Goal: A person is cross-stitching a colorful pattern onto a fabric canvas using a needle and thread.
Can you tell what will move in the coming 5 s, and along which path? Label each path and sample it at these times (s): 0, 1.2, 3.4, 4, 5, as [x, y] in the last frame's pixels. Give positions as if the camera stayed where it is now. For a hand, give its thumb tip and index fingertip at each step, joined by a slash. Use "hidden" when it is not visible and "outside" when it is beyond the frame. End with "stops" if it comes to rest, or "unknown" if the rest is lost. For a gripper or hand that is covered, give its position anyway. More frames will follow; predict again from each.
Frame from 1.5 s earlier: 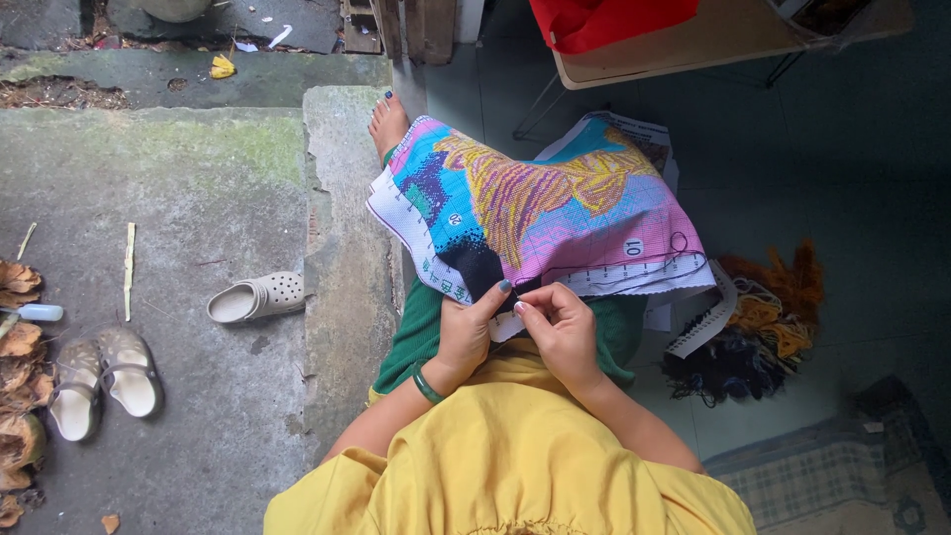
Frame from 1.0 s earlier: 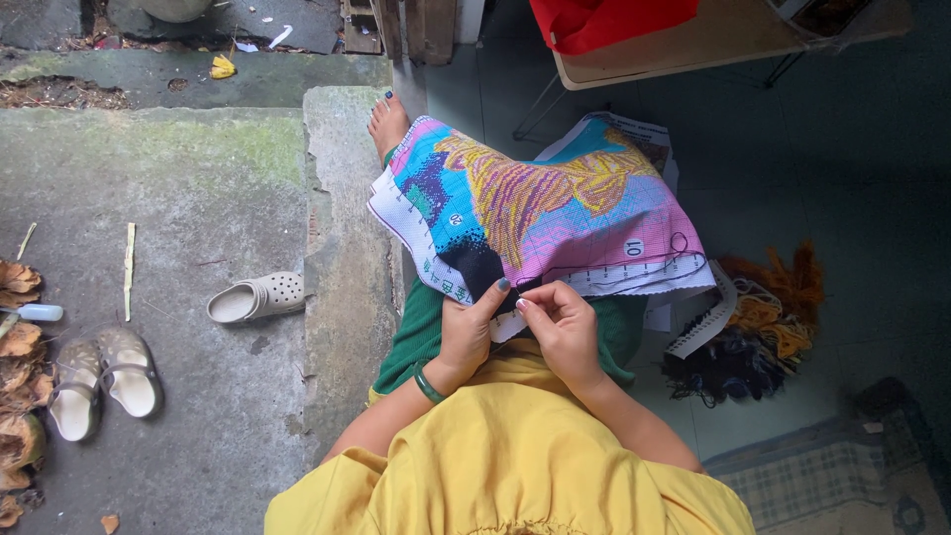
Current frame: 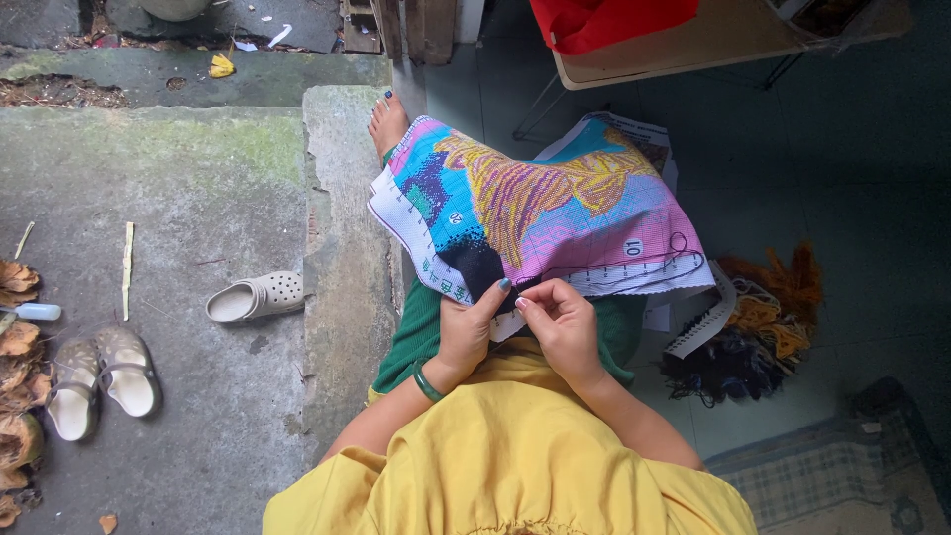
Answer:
left hand: [511, 284]/[493, 256] [514, 279]/[491, 255] [484, 271]/[474, 249] [499, 273]/[481, 254] [500, 279]/[484, 254]

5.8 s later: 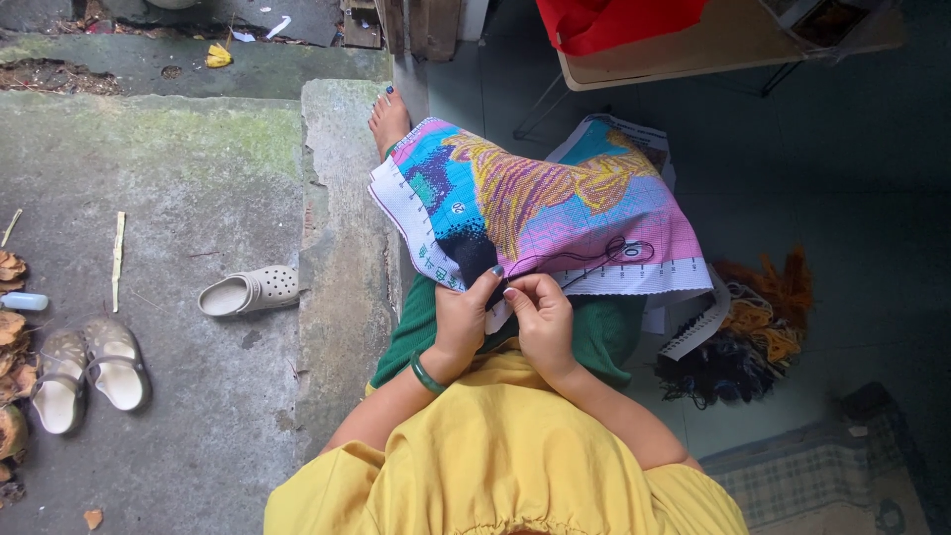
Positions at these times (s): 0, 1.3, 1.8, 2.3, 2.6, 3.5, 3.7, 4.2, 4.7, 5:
needle with black thread: [504, 287] [810, 62] [685, 177] [585, 269] [534, 315] [506, 287] stops
left hand: [504, 273]/[486, 251] [483, 274]/[486, 254] [477, 270]/[469, 246] [481, 273]/[469, 249] [509, 282]/[483, 248] [502, 272]/[485, 252] [502, 274]/[486, 251] [503, 278]/[488, 255] [508, 282]/[494, 258] [510, 272]/[489, 245]
right hand: [506, 288]/[505, 291] [888, 31]/[853, 43] unknown

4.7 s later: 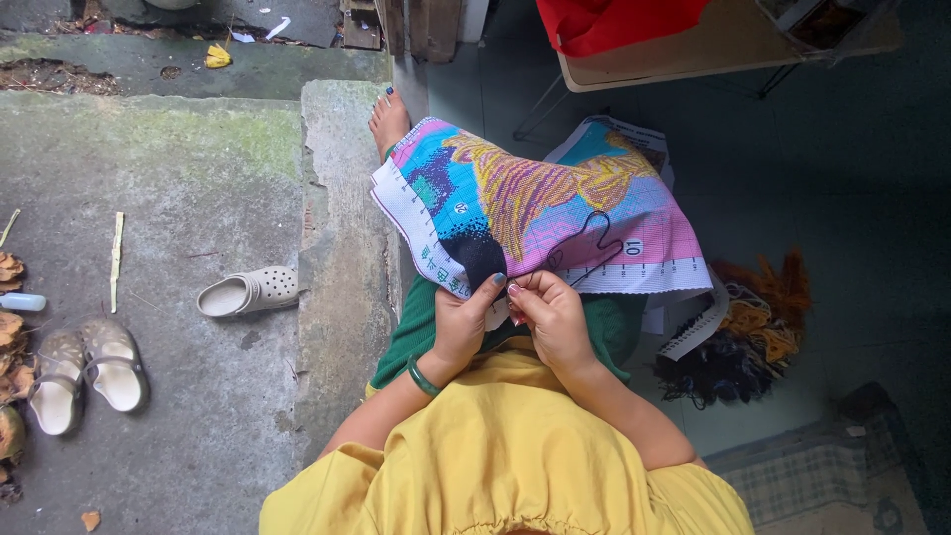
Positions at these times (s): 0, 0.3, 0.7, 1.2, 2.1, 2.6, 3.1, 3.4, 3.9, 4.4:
needle with black thread: [507, 284] [505, 287] [506, 288] [506, 287] [695, 299] [645, 301] [607, 302] [588, 303] [515, 302] [499, 302]
left hand: [505, 281]/[491, 257] [507, 271]/[486, 245] [507, 274]/[486, 251] [496, 272]/[480, 248] [481, 277]/[484, 259] [479, 264]/[474, 246] [478, 264]/[473, 248] [498, 282]/[474, 249] [498, 270]/[481, 250] [503, 272]/[482, 249]
right hand: [512, 288]/[511, 285] [508, 288]/[507, 289] [508, 288]/[508, 293] [508, 285]/[537, 291] [812, 266]/[803, 265] unknown

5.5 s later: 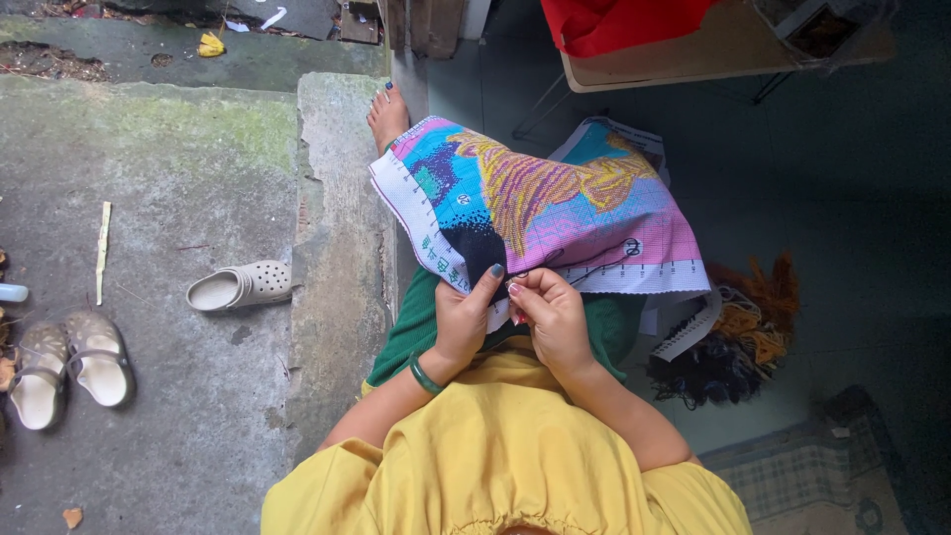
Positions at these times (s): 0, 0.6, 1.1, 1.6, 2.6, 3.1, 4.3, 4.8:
right hand: [514, 286]/[512, 283] [514, 286]/[513, 282] [514, 283]/[514, 281] [514, 284]/[515, 282] [511, 285]/[512, 293] [513, 287]/[514, 294] outside/[914, 327] unknown

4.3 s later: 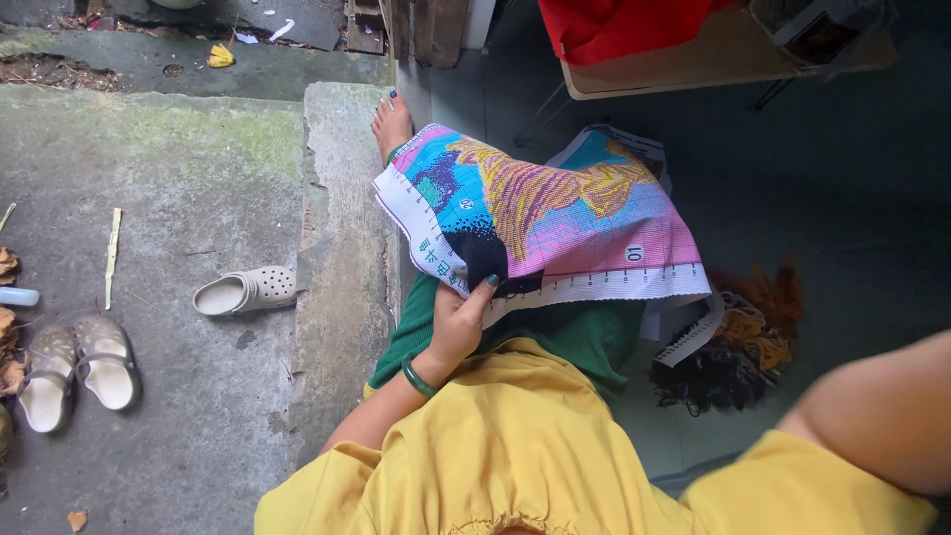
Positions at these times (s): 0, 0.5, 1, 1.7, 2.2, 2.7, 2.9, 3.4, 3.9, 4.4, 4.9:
needle with black thread: hidden hidden hidden [549, 255] [520, 301] [505, 297] [506, 295] stops

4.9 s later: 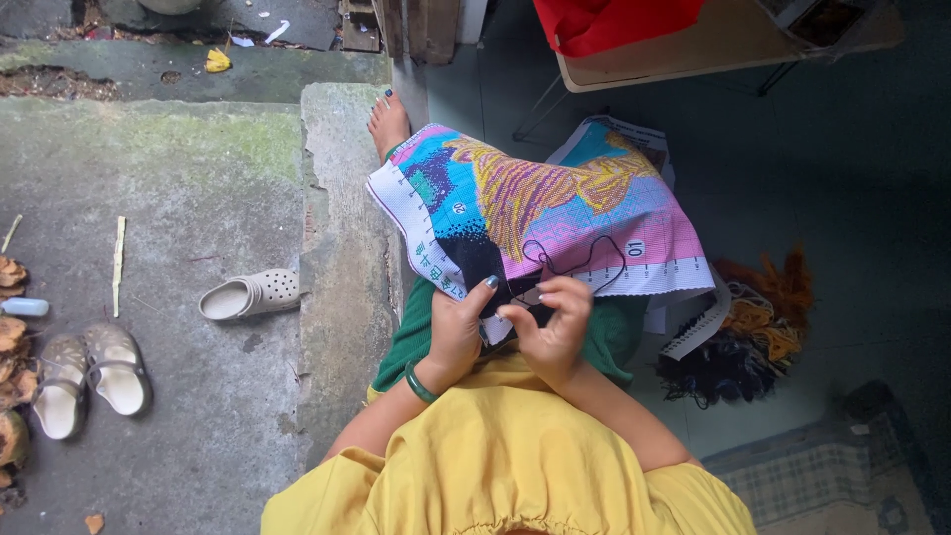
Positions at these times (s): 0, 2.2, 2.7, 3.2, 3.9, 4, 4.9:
needle with black thread: [511, 294] [884, 423] [861, 457] [838, 490] [505, 292] [501, 292] [498, 283]
left hand: [500, 281]/[481, 255] [484, 279]/[469, 240] [492, 264]/[473, 245] [495, 264]/[473, 238] [499, 287]/[474, 252] stops
right hand: [500, 306]/[545, 300] [906, 447]/[894, 421] unknown

